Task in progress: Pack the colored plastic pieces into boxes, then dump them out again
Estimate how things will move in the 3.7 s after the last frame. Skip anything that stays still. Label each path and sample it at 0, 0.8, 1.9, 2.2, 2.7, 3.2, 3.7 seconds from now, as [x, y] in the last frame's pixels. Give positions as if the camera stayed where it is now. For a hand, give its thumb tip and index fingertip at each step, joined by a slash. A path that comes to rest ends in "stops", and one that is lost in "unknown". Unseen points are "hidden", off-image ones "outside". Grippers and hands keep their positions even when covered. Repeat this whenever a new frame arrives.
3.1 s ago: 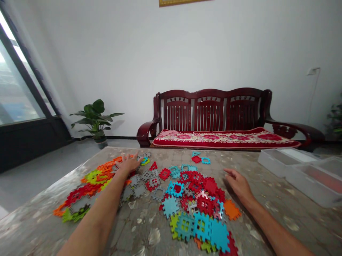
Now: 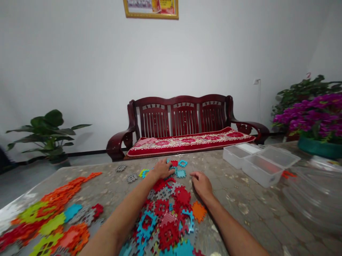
pile of colored plastic pieces: [166, 210] [161, 211] [160, 214] [159, 214] [158, 220] [158, 229] [157, 240]
left hand: [174, 170]/[172, 166] [150, 176]/[150, 178] [141, 183]/[137, 176] [150, 202]/[147, 177] [151, 200]/[151, 181] [156, 189]/[157, 170] outside
right hand: [195, 178]/[188, 175] [195, 177]/[189, 176] [180, 171]/[181, 164] [166, 182]/[170, 174] [167, 193]/[163, 179] [159, 183]/[157, 171] [171, 233]/[169, 205]

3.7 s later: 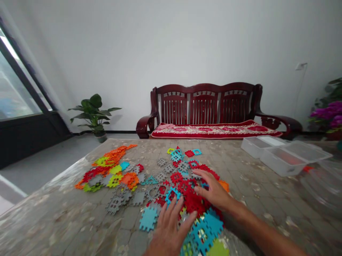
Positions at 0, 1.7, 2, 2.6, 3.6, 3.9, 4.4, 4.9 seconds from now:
pile of colored plastic pieces: [183, 191] [186, 181] [186, 177] [184, 169] [181, 172] [182, 170] [182, 166] [183, 162]
left hand: [183, 241]/[193, 215] [179, 210]/[177, 176] [185, 199]/[183, 173] [182, 178]/[187, 173] [207, 237]/[201, 195] [203, 206]/[198, 182] [197, 195]/[196, 179] [180, 158]/[183, 156]
right hand: [194, 188]/[192, 172] [201, 188]/[197, 163] [195, 177]/[193, 160] [187, 167]/[189, 167] [216, 212]/[204, 180] [208, 195]/[200, 174] [202, 176]/[197, 166] [196, 160]/[194, 150]

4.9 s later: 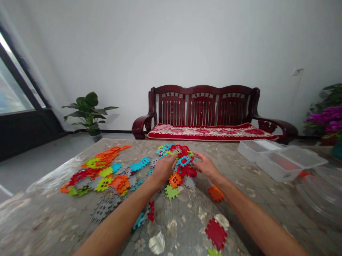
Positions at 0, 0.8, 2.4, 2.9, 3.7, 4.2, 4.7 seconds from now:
pile of colored plastic pieces: [177, 165] [175, 169] [167, 171] [163, 174] [166, 172] [174, 170] [174, 173]
left hand: [175, 161]/[178, 159] outside/[233, 248] [90, 173]/[87, 171] [113, 188]/[112, 179] [141, 217]/[147, 195] [173, 180]/[175, 173] [149, 159]/[140, 153]
right hand: [191, 164]/[189, 153] [220, 199]/[209, 182] [178, 205]/[176, 182] [145, 216]/[148, 185] [155, 208]/[150, 189] [179, 180]/[175, 176] [203, 169]/[203, 163]

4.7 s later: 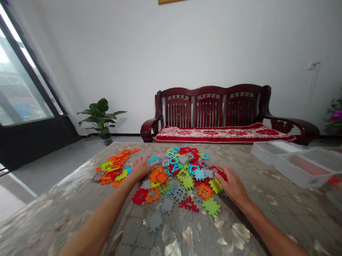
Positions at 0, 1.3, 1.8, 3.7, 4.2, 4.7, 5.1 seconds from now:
pile of colored plastic pieces: [184, 176] [186, 180] [182, 180] [187, 180] [185, 184] [188, 184] [189, 185]
left hand: [158, 162]/[150, 156] [183, 164]/[179, 154] [150, 166]/[150, 164] [183, 150]/[180, 147] [191, 156]/[189, 153] [203, 151]/[200, 150] [208, 160]/[206, 157]
right hand: [216, 172]/[215, 166] [215, 177]/[212, 170] [215, 177]/[213, 169] [208, 180]/[205, 170] [208, 180]/[204, 172] [212, 176]/[208, 173] [212, 175]/[209, 171]

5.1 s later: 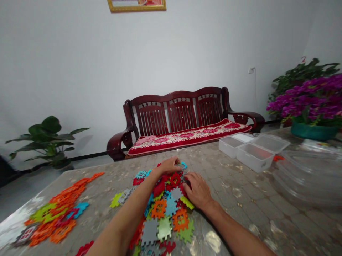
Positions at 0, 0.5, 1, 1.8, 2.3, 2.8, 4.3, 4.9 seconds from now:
pile of colored plastic pieces: [163, 203] [159, 208] [156, 205] [167, 204] [165, 208] [166, 206] [172, 195] [174, 191]
left hand: [182, 167]/[180, 164] [141, 193]/[145, 184] outside/[118, 220] [161, 219]/[161, 193] [157, 189]/[162, 175] outside/[141, 236] [187, 223]/[189, 204] [145, 199]/[149, 189]
right hand: [185, 184]/[183, 180] [189, 183]/[185, 179] [171, 175]/[173, 171] [183, 173]/[179, 167] [172, 172]/[166, 165] unknown

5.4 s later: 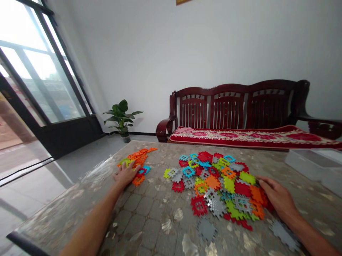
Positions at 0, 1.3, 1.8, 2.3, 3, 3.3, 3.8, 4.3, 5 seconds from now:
pile of colored plastic pieces: [215, 185] [211, 185] [209, 187] [207, 188] [201, 186] [202, 187] [203, 186] [203, 185] [206, 184]
left hand: [138, 165]/[133, 161] [147, 162]/[145, 159] unknown
right hand: [260, 180]/[254, 178] [259, 183]/[253, 181] [252, 166]/[249, 164] [250, 166]/[248, 166] [243, 170]/[239, 168] [249, 171]/[244, 167] [183, 178]/[182, 168] [162, 183]/[164, 181] [190, 158]/[184, 164]

